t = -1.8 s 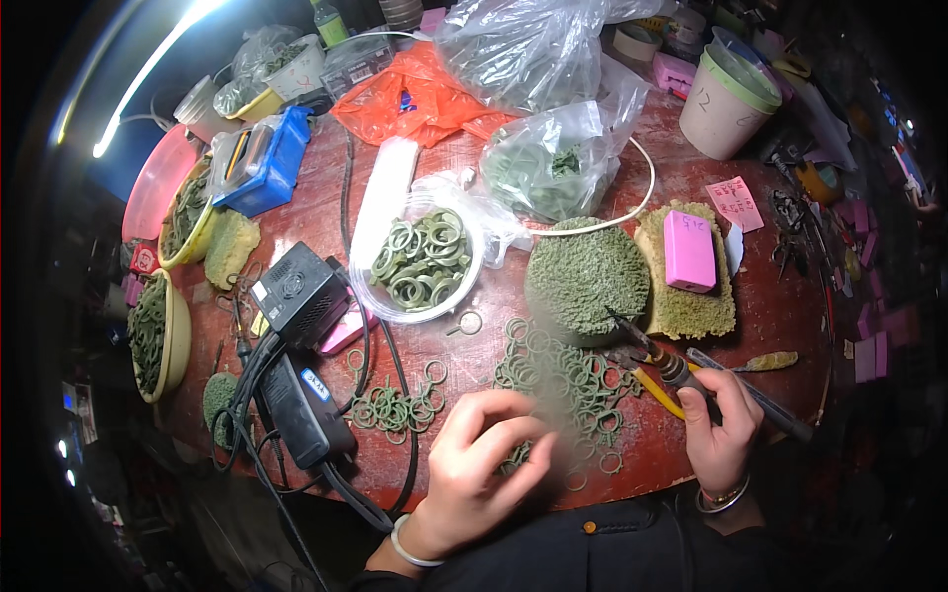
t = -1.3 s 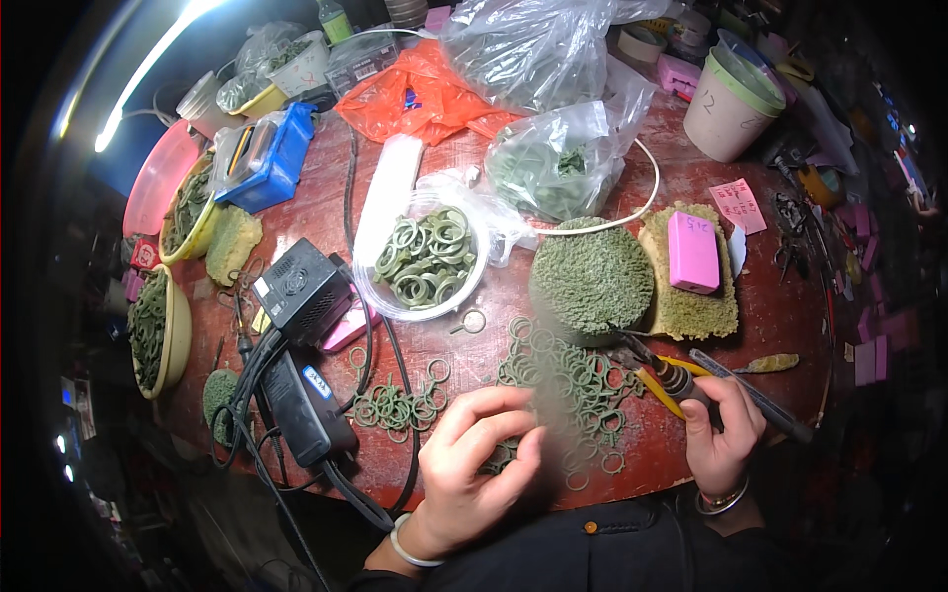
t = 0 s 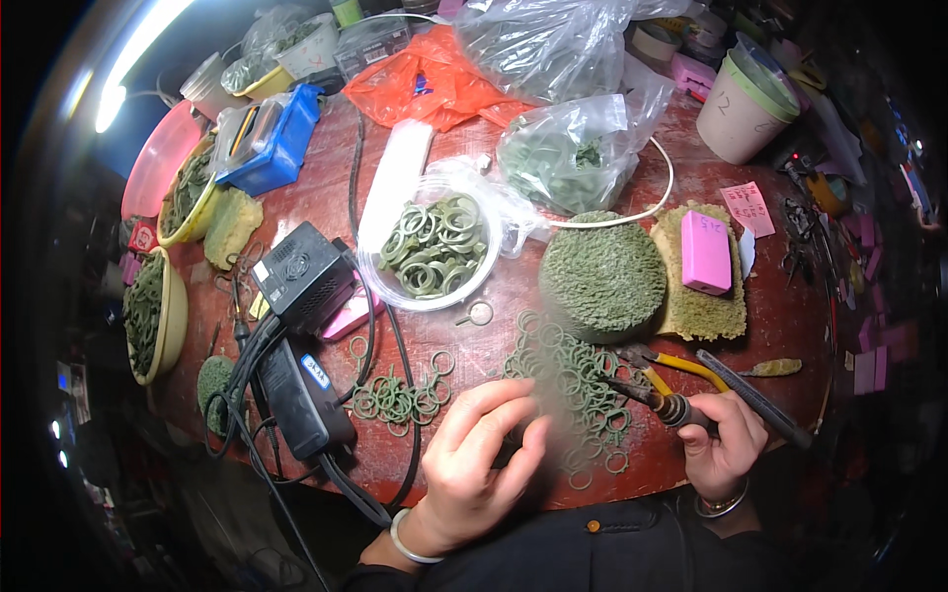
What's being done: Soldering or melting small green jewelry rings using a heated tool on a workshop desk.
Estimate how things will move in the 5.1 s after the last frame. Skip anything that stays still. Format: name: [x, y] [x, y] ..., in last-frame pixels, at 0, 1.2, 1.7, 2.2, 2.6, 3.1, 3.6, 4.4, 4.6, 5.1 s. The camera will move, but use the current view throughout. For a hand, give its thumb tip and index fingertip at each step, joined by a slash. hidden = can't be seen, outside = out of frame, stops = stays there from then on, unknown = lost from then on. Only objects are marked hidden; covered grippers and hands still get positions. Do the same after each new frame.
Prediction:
soldering iron: [674, 410] [640, 422] [638, 423] [663, 407] [682, 365] [681, 364] [643, 424] [640, 423] [647, 420] [680, 369]
right hand: [667, 429]/[691, 398] [638, 442]/[665, 416] [637, 442]/[664, 415] [650, 433]/[675, 408] [687, 385]/[703, 381] [686, 383]/[702, 379] [639, 445]/[666, 415] [637, 442]/[664, 416] [641, 440]/[669, 413] [682, 386]/[702, 380]

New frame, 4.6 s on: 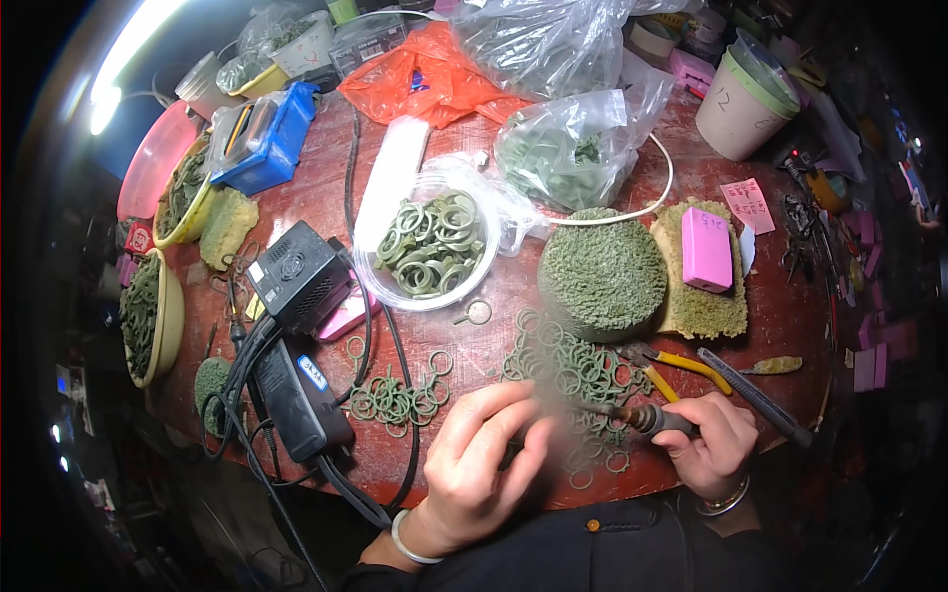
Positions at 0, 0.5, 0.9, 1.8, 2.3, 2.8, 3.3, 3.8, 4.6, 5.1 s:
soldering iron: [647, 419] [680, 368] [679, 368] [689, 374] [644, 429] [645, 430] [638, 432] [638, 431] [646, 430] [678, 372]
small green ring: [550, 407] [552, 420] [536, 423] [535, 423] [540, 426] stops
left hand: [539, 424]/[530, 406] [534, 438]/[537, 424] [514, 424]/[527, 421] [517, 424]/[528, 420] [517, 427]/[529, 426] [512, 425]/[529, 421] [515, 425]/[529, 426] stops
right hand: [641, 439]/[669, 412] [682, 385]/[702, 379] [683, 385]/[702, 380] [683, 394]/[705, 382] [642, 448]/[667, 416] [640, 453]/[668, 414] [637, 454]/[663, 420] [636, 452]/[662, 419] [638, 454]/[666, 417] [681, 387]/[701, 381]

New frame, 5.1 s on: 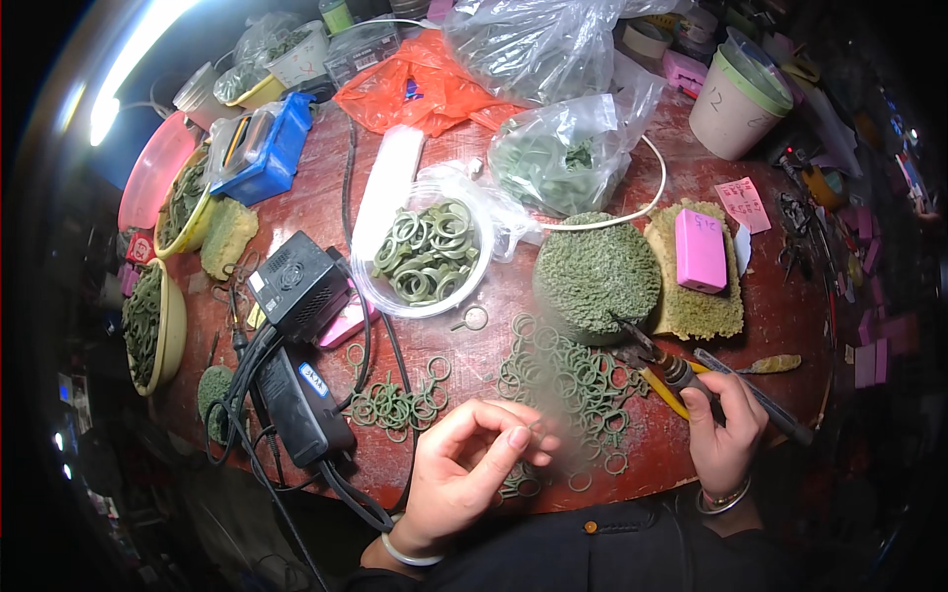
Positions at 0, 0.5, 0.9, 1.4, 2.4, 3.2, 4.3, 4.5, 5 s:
soldering iron: [675, 373] [696, 382] [649, 429] [641, 427] [639, 427] [681, 369] [630, 431] stops
small green ring: [538, 434] [538, 428] [540, 419] [552, 420] [551, 420] [524, 433] stops
left hand: [517, 428]/[524, 436] [519, 431]/[527, 431] [530, 436]/[524, 427] [542, 438]/[535, 427] [540, 437]/[533, 426] [506, 426]/[521, 427] [507, 413]/[520, 432] [506, 413]/[520, 432] [502, 421]/[523, 421]
right hand: [678, 388]/[698, 382] [684, 398]/[706, 384] [644, 447]/[672, 413] [637, 448]/[664, 417] [636, 446]/[664, 417] [684, 388]/[704, 377] [632, 449]/[656, 417] stops

